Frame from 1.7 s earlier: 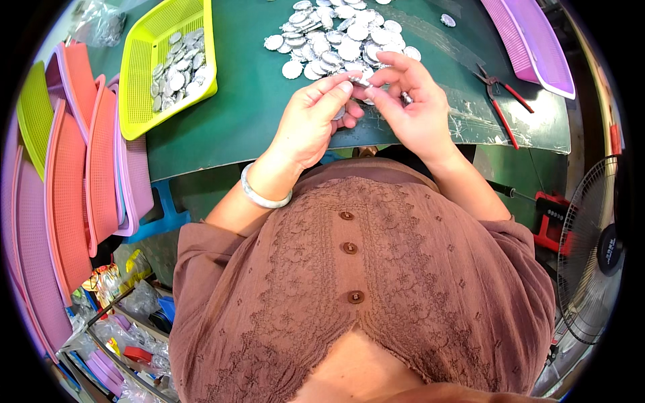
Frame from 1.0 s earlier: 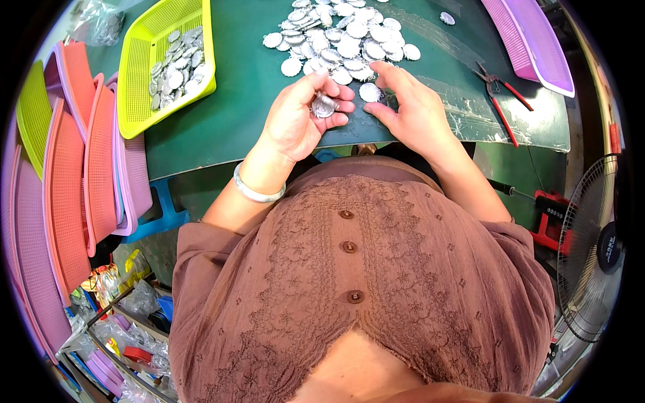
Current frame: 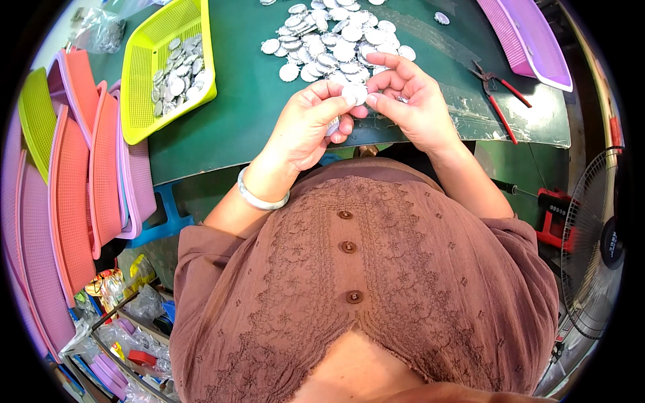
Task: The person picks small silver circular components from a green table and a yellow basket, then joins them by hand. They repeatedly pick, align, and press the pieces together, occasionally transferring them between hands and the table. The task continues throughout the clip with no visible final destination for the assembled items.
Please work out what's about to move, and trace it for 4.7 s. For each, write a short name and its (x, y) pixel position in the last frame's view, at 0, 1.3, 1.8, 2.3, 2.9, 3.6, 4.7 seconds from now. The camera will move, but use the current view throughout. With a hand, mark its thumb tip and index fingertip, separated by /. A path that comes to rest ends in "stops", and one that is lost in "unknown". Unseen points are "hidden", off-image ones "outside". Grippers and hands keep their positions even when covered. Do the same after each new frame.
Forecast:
handful of silver discs: (332, 126) (316, 118) (329, 124) (329, 126) (321, 99) hidden (334, 120)
silver scalloped disc: hidden (358, 77) (355, 99) (350, 92) (356, 95) hidden hidden
left hand: (351, 97)/(351, 95) (323, 86)/(330, 84) (345, 96)/(349, 92) (350, 91)/(345, 88) (347, 92)/(347, 87) (356, 114)/(348, 93) (348, 90)/(354, 99)
right hand: (373, 98)/(368, 62) (372, 89)/(364, 50) (368, 98)/(354, 63) (366, 90)/(362, 57) (372, 86)/(362, 64) (408, 66)/(388, 53) (375, 92)/(366, 71)

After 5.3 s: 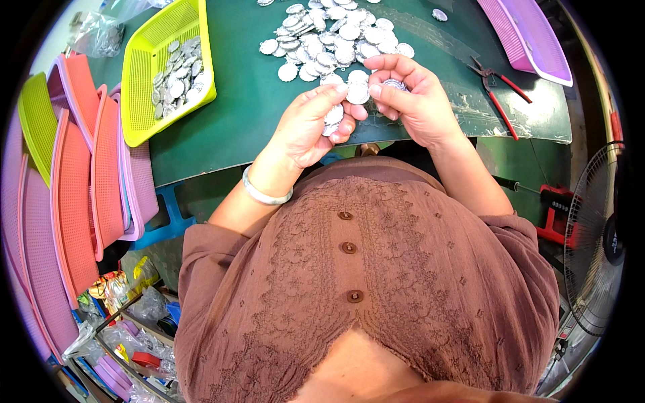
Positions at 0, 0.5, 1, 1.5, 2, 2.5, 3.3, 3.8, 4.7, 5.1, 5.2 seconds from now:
handful of silver discs: (333, 120) (320, 109) (322, 112) (334, 115) (336, 117) (328, 107) (316, 105) (322, 105) (331, 98) (325, 103) (324, 104)
silver scalloped disc: (357, 93) (332, 95) hidden hidden hidden hidden hidden hidden hidden hidden hidden
silver scalloped disc: (358, 78) (358, 78) (362, 84) (357, 89) (356, 90) (358, 92) hidden hidden hidden hidden hidden
silver scalloped disc: hidden hidden hidden hidden hidden hidden hidden (368, 41) (343, 69) (337, 79) (335, 80)
left hand: (341, 85)/(349, 97) (314, 85)/(335, 79) (328, 85)/(339, 83) (347, 86)/(349, 92) (345, 84)/(348, 88) (352, 93)/(349, 81) (315, 85)/(330, 72) (330, 77)/(337, 73) (324, 61)/(349, 64) (314, 62)/(352, 70) (313, 62)/(351, 71)
right hand: (375, 89)/(367, 66) (374, 83)/(366, 57) (373, 78)/(364, 56) (372, 74)/(361, 57) (372, 83)/(362, 60) (372, 90)/(358, 67) (383, 51)/(384, 25) (369, 50)/(371, 14) (360, 81)/(354, 46) (364, 81)/(358, 48) (371, 69)/(366, 40)

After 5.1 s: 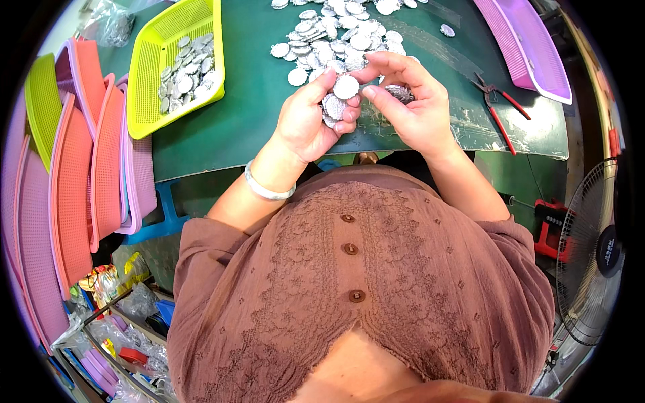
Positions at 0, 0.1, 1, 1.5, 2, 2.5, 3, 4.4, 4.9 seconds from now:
handful of silver discs: (333, 110) (331, 110) (327, 118) (328, 119) (328, 119) (327, 120) (327, 118) (330, 123) (326, 115)
small stack of silver discs: (398, 94) (404, 87) hidden hidden hidden hidden (379, 56) (387, 97) hidden
silver scalloped disc: hidden hidden hidden hidden hidden hidden (343, 76) (351, 87) (335, 105)
left hand: (325, 68)/(361, 79) (324, 68)/(360, 80) (336, 86)/(346, 91) (339, 86)/(346, 92) unknown
right hand: (372, 91)/(370, 58) (380, 80)/(377, 51) (368, 64)/(351, 39) (364, 71)/(340, 53) (362, 65)/(342, 41) (350, 69)/(328, 50) (353, 63)/(345, 40) (368, 77)/(353, 65) (374, 44)/(374, 21)

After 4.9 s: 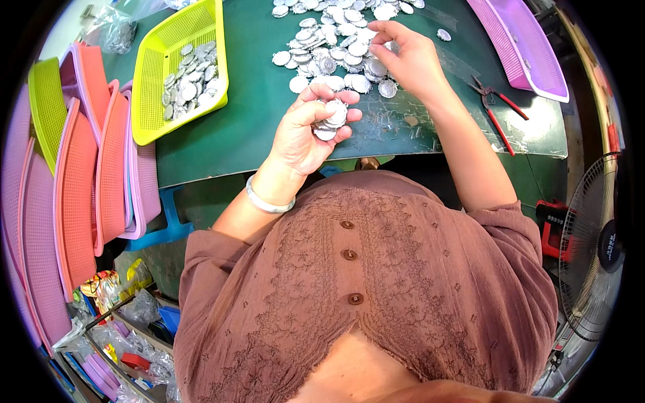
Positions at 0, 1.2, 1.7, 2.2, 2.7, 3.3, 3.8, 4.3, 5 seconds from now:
small stack of silver discs: hidden hidden hidden (392, 84) (389, 85) (379, 100) (398, 89) (391, 95) (522, 57)
silver scalloped disc: hidden (370, 49) (346, 70) (345, 84) (347, 87) (343, 89) (341, 92) (339, 98) hidden
left hand: (329, 103)/(332, 93) (337, 94)/(344, 90) (337, 91)/(347, 93) (339, 94)/(336, 95) (336, 94)/(337, 98) (339, 93)/(346, 94) (326, 93)/(338, 100) (324, 88)/(338, 99) (180, 52)/(180, 51)
right hand: (372, 50)/(372, 28) (366, 56)/(349, 31) (363, 64)/(340, 44) (366, 84)/(359, 58) (363, 86)/(357, 63) (358, 98)/(356, 66) (375, 82)/(369, 62) (367, 92)/(359, 74) (519, 36)/(516, 18)

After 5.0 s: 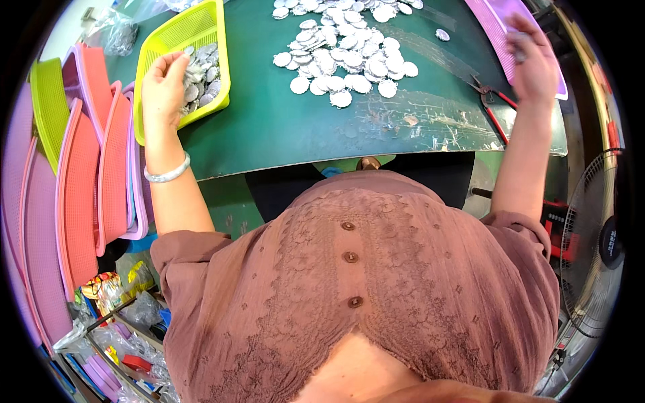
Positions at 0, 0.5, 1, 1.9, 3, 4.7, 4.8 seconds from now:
silver scalloped disc: (341, 99) (341, 99) (358, 85) (356, 87) (342, 119) stops
silver scalloped disc: hidden hidden hidden (379, 70) (363, 92) (359, 94) (359, 95)
left hand: (181, 54)/(181, 53) (316, 74)/(313, 67) (353, 92)/(363, 92) (350, 92)/(349, 93) (351, 93)/(355, 97) (345, 88)/(354, 101) (345, 89)/(354, 102)
right hand: (516, 33)/(512, 16) (434, 51)/(434, 28) (389, 79)/(387, 45) (384, 83)/(374, 56) (375, 102)/(370, 49) (367, 99)/(362, 61) (366, 99)/(362, 62)

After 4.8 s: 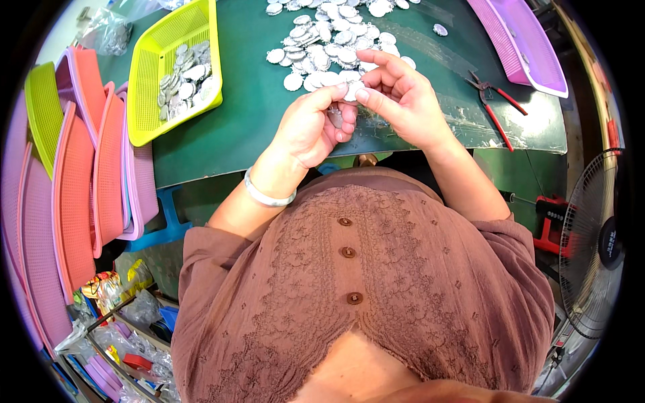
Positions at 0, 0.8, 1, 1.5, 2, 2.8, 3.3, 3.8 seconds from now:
silver scalloped disc: (354, 91) (355, 91) (355, 91) (358, 92) (359, 92) (356, 94) (337, 111) (339, 121)
left hand: (340, 85)/(349, 98) (340, 85)/(352, 100) (341, 85)/(354, 99) (342, 86)/(356, 102) (342, 87)/(355, 103) (348, 98)/(351, 82) (326, 91)/(338, 95) (347, 100)/(355, 97)
right hand: (361, 95)/(357, 57) (367, 90)/(357, 66) (367, 90)/(357, 67) (370, 90)/(360, 67) (371, 91)/(364, 65) (380, 93)/(380, 54) (389, 95)/(393, 61) (388, 94)/(386, 57)

